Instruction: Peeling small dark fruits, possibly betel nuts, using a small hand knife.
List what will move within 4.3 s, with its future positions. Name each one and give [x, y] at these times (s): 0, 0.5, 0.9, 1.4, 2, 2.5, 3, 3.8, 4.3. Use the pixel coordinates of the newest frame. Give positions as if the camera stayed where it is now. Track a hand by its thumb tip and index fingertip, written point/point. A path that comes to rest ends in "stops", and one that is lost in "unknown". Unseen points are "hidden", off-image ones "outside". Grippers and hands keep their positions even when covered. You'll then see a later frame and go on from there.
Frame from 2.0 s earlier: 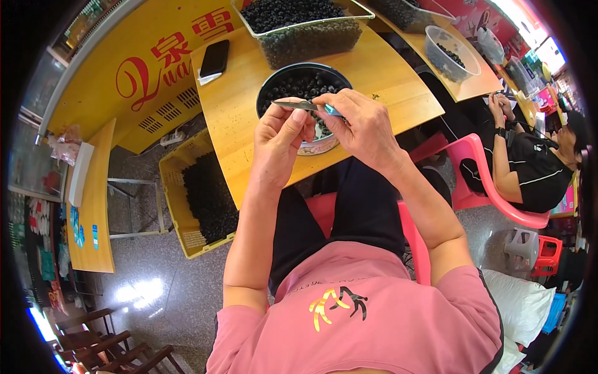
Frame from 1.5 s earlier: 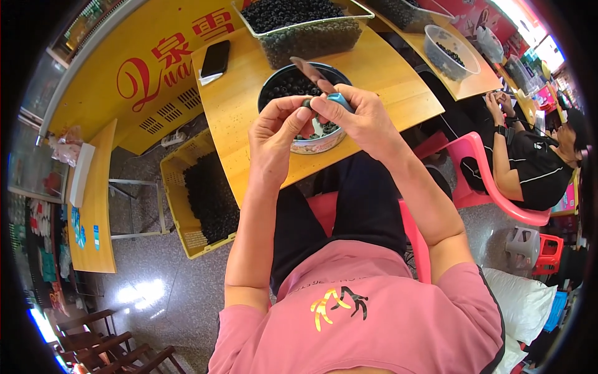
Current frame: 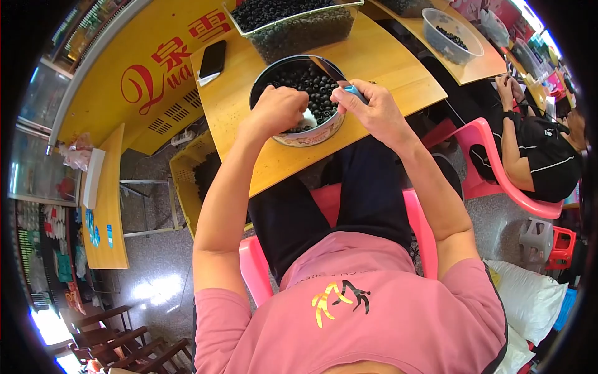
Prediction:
small knife with blue handle: [343, 83] [325, 82] [323, 78] [315, 78] [305, 104] [314, 80] [315, 83] [335, 81] [343, 79]
left hand: [298, 115]/[301, 108] [301, 110]/[297, 95] [309, 110]/[304, 98] [299, 110]/[297, 102] [289, 107]/[293, 103] [293, 112]/[296, 103] [293, 114]/[294, 97] [219, 115]/[214, 107] [289, 112]/[291, 108]
right hand: [337, 94]/[335, 96] [312, 94]/[309, 96] [310, 93]/[307, 93] [300, 94]/[301, 98] [311, 108]/[311, 100] [316, 93]/[319, 91] [301, 96]/[300, 104] [325, 92]/[320, 94] [332, 92]/[325, 93]

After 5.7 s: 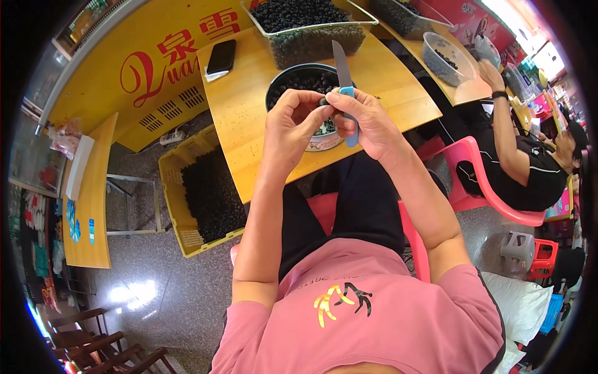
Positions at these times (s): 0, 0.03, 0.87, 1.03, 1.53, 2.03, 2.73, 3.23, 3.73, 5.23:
small knife with blue handle: [346, 85] [345, 85] [316, 107] [317, 108] [339, 89] [337, 90] [341, 90] [343, 92] [327, 112] [361, 98]
small dark round fruit: [324, 102] [324, 102] [307, 106] [306, 108] [315, 110] [314, 111] [316, 109] [319, 112] [316, 110] [222, 123]
left hand: [327, 109]/[322, 101] [328, 108]/[323, 100] [303, 110]/[301, 108] [304, 112]/[303, 109] [314, 119]/[313, 106] [315, 121]/[314, 107] [314, 116]/[313, 107] [317, 118]/[316, 108] [312, 115]/[313, 108] [228, 130]/[220, 119]
right hand: [333, 96]/[331, 101] [334, 95]/[331, 100] [326, 115]/[323, 103] [328, 113]/[324, 104] [324, 100]/[324, 110] [323, 99]/[320, 108] [325, 98]/[325, 111] [328, 109]/[327, 111] [335, 116]/[336, 109] [348, 104]/[344, 119]

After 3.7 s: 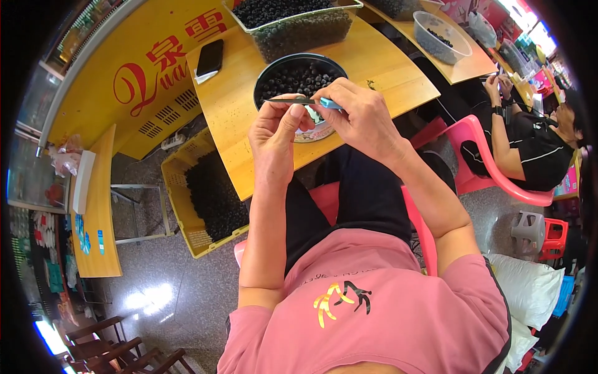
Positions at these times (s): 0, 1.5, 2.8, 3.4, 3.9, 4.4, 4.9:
small knife with blue handle: [314, 101] [347, 83] [356, 87] [332, 82] [328, 79] [331, 77] [319, 100]
small dark round fruit: [302, 100] [212, 123] hidden hidden hidden hidden hidden
left hand: [298, 106]/[299, 99] [218, 130]/[209, 120] [311, 105]/[312, 99] [308, 103]/[304, 86] [311, 103]/[301, 83] [309, 106]/[306, 96] [305, 104]/[304, 99]
right hand: [323, 104]/[323, 97] [333, 90]/[332, 106] [344, 95]/[342, 105] [322, 93]/[315, 97] [315, 91]/[313, 96] [320, 88]/[319, 98] [325, 104]/[326, 97]

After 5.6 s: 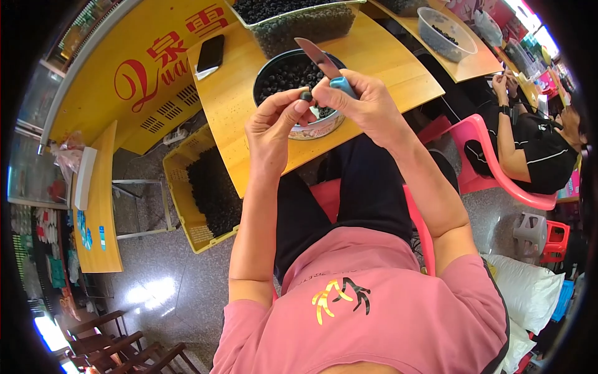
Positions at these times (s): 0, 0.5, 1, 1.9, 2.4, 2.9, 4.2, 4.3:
small knife with blue handle: [335, 75] [328, 77] [316, 99] [336, 78] [322, 99] [339, 86] [334, 81] [334, 81]
small dark round fruit: [306, 96] [307, 95] [305, 96] [312, 99] [310, 97] [206, 101] hidden hidden
left hand: [305, 104]/[306, 92] [305, 104]/[306, 91] [303, 104]/[303, 95] [309, 106]/[308, 97] [306, 104]/[306, 97] [209, 108]/[204, 102] [309, 107]/[307, 88] [310, 107]/[309, 89]
right hand: [322, 91]/[318, 91] [317, 90]/[314, 95] [323, 102]/[323, 95] [322, 90]/[317, 95] [327, 103]/[329, 95] [339, 94]/[342, 87] [324, 93]/[319, 98] [324, 94]/[319, 98]

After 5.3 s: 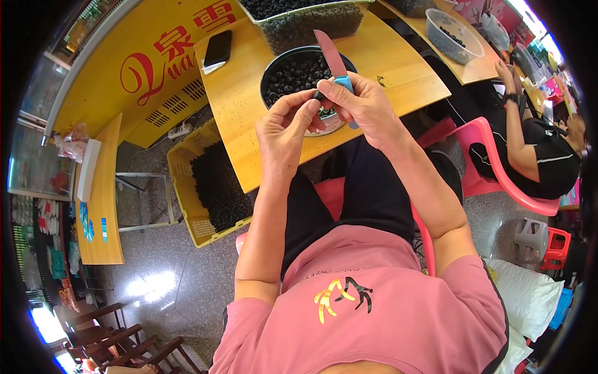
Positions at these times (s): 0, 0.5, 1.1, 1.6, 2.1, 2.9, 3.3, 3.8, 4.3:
small knife with blue handle: [340, 75] [320, 94] [333, 82] [338, 76] [338, 76] [319, 97] [319, 99] [332, 82] [326, 82]
small dark round fruit: [319, 94] [309, 93] [317, 101] [313, 96] [315, 97] [304, 96] [303, 98] [313, 97] [308, 97]
left hand: [316, 103]/[317, 94] [305, 100]/[306, 94] [310, 108]/[312, 100] [315, 105]/[314, 91] [315, 107]/[315, 93] [303, 101]/[303, 98] [300, 103]/[301, 98] [311, 105]/[315, 94] [310, 105]/[311, 93]
right hand: [326, 82]/[324, 91] [323, 101]/[325, 92] [334, 94]/[335, 89] [324, 94]/[323, 95] [323, 88]/[324, 94] [324, 102]/[324, 96] [324, 103]/[324, 95] [323, 94]/[324, 97] [318, 92]/[318, 99]

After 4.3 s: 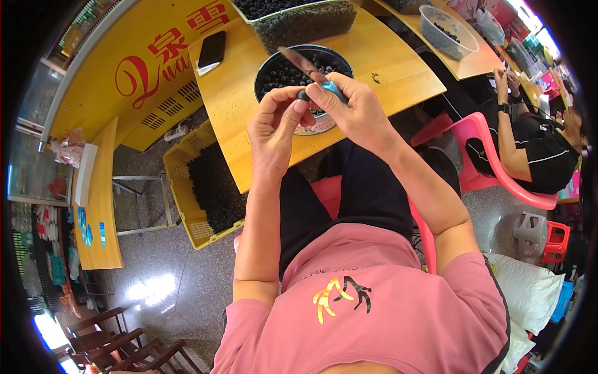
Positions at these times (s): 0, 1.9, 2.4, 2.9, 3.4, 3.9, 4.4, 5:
small knife with blue handle: [320, 79] [335, 75] [330, 76] [332, 72] [322, 81] [316, 98] [327, 82] [334, 80]
small dark round fruit: hidden [312, 91] [309, 94] [311, 91] [304, 94] [306, 95] [319, 103] [314, 99]
left hand: [304, 103]/[305, 91] [316, 99]/[310, 87] [316, 104]/[308, 92] [316, 99]/[308, 93] [307, 102]/[303, 94] [305, 102]/[303, 92] [314, 110]/[312, 98] [318, 108]/[312, 97]
right hand: [313, 90]/[313, 97] [324, 85]/[317, 89] [317, 89]/[314, 92] [319, 82]/[323, 91] [319, 92]/[315, 88] [324, 101]/[321, 91] [329, 87]/[332, 82] [323, 92]/[322, 104]

